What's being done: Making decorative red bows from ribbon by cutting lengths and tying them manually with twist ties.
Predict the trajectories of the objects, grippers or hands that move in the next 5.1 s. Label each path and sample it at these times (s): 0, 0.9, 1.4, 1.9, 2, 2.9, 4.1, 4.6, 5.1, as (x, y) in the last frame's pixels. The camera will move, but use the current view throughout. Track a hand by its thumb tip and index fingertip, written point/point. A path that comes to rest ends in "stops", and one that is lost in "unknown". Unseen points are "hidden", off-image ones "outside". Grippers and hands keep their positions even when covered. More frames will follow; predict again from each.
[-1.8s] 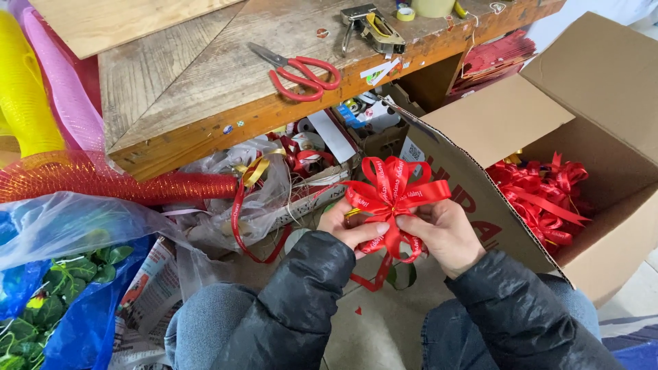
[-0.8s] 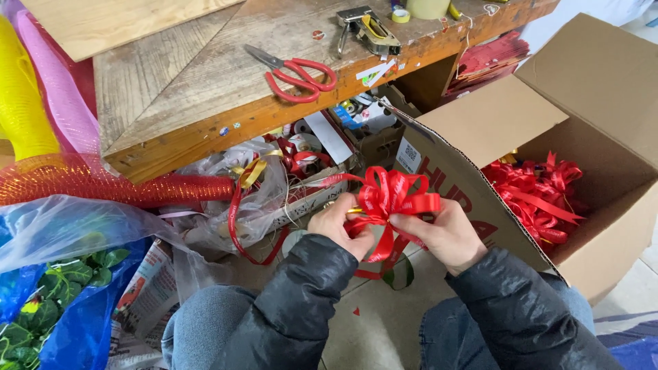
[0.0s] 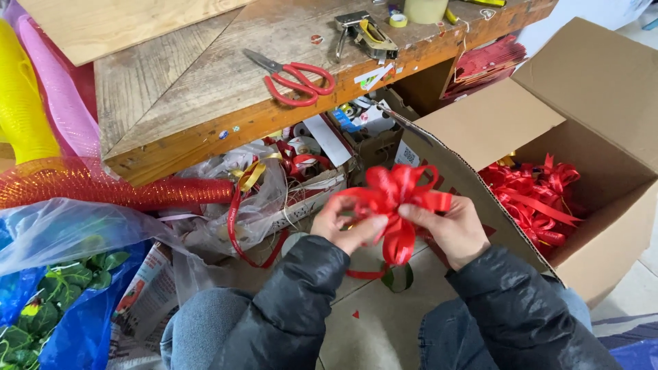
red multi-loop ribbon bow: (398, 206) (378, 205) (364, 200) (376, 209) (372, 211) (407, 201) (267, 173) (305, 186) (296, 189)
red-handled scissors: (289, 77) (289, 77) (289, 77) (289, 77) (289, 77) (289, 77) (278, 85) (360, 242) (350, 255)
left hand: (382, 223)/(367, 200) (377, 221)/(365, 205) (368, 212)/(351, 203) (370, 211)/(357, 208) (362, 211)/(349, 206) (404, 250)/(390, 231) (292, 201)/(281, 168) (308, 206)/(297, 158) (322, 216)/(314, 164)
right hand: (387, 208)/(398, 209) (382, 219)/(387, 199) (404, 207)/(409, 189) (394, 218)/(391, 214) (401, 216)/(399, 210) (431, 186)/(435, 186) (305, 115)/(314, 101) (392, 247)/(364, 240) (379, 259)/(349, 256)

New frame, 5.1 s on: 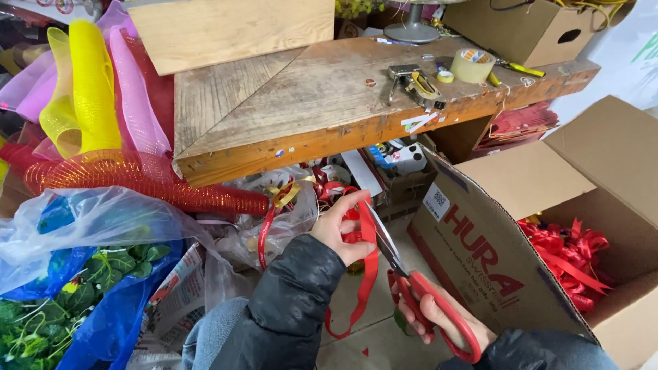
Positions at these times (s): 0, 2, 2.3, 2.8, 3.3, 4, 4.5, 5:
red multi-loop ribbon bow: (350, 214) (349, 195) (335, 202) (351, 206) (353, 210) (357, 212) (360, 215) (369, 214)
red-handled scissors: (409, 283) hidden (407, 300) (411, 288) (417, 285) stops
left hand: (372, 243)/(369, 193) (345, 226)/(330, 171) (359, 231)/(337, 175) (374, 241)/(347, 182) (388, 252)/(363, 191) (389, 257)/(368, 194) (387, 264)/(368, 194) (371, 237)/(348, 188)

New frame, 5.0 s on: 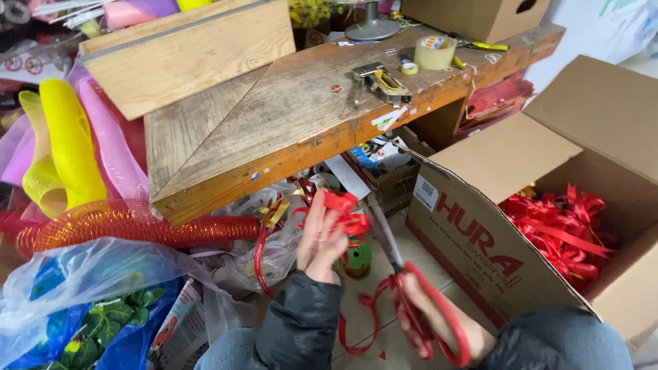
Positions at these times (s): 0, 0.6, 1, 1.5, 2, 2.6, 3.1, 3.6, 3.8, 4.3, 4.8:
red multi-loop ribbon bow: (341, 216) (629, 125) hidden hidden hidden hidden hidden hidden hidden hidden hidden
red-handled scissors: (405, 275) (401, 311) (395, 274) (310, 136) (321, 133) stops
length of red printed ribbon: (360, 334) (360, 334) (360, 334) (360, 334) (360, 334) (339, 291) (355, 210) (425, 194) (386, 237) (390, 259) (399, 255)
left hand: (344, 238)/(320, 194) (578, 84)/(534, 65) (313, 176)/(312, 166) (259, 192)/(255, 187) (260, 198)/(263, 190) (272, 200)/(274, 192) (312, 229)/(322, 227) (384, 203)/(392, 201) (385, 229)/(395, 229) (392, 244)/(396, 240) (394, 246)/(397, 241)
right hand: (405, 276)/(397, 307) (389, 320)/(401, 315) (385, 290)/(414, 275) (312, 145)/(328, 138) (362, 292)/(357, 284) (344, 282)/(343, 274) (360, 205)/(354, 169) (438, 211)/(435, 165) (418, 245)/(417, 202) (397, 251)/(389, 235) (406, 239)/(402, 216)

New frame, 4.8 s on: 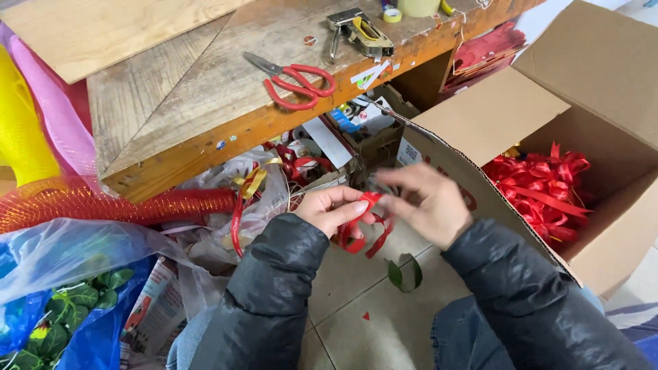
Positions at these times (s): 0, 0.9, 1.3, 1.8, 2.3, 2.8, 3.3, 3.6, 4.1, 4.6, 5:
length of red printed ribbon: (368, 216) (393, 208) (367, 198) (354, 201) (361, 202) (360, 205) (366, 204) (368, 204) (372, 204) (379, 206) (383, 209)
left hand: (367, 207)/(370, 201) (386, 231)/(382, 221) (366, 208)/(364, 202) (359, 203)/(363, 203) (370, 207)/(366, 200) (368, 207)/(366, 199) (371, 206)/(366, 195) (372, 202)/(369, 197) (369, 201)/(373, 195) (377, 210)/(382, 202) (385, 221)/(389, 215)
right hand: (379, 199)/(374, 175) (402, 183)/(393, 184) (509, 188)/(509, 178) (557, 153)/(550, 160) (395, 209)/(391, 200) (393, 208)/(389, 199) (385, 208)/(380, 201) (393, 208)/(389, 201) (396, 210)/(387, 203) (392, 211)/(386, 204) (385, 216)/(377, 205)

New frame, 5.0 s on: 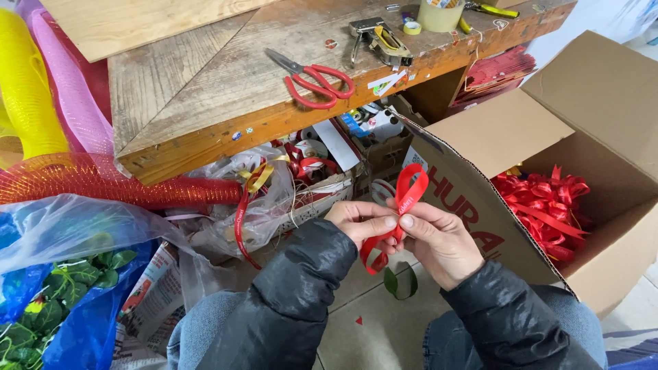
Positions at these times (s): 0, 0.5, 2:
length of red printed ribbon: (402, 208) (443, 176) (373, 237)
left hand: (398, 221)/(401, 216) (404, 223)/(405, 230) (357, 192)/(372, 194)
right hand: (400, 217)/(391, 206) (462, 164)/(470, 150) (389, 257)/(366, 250)

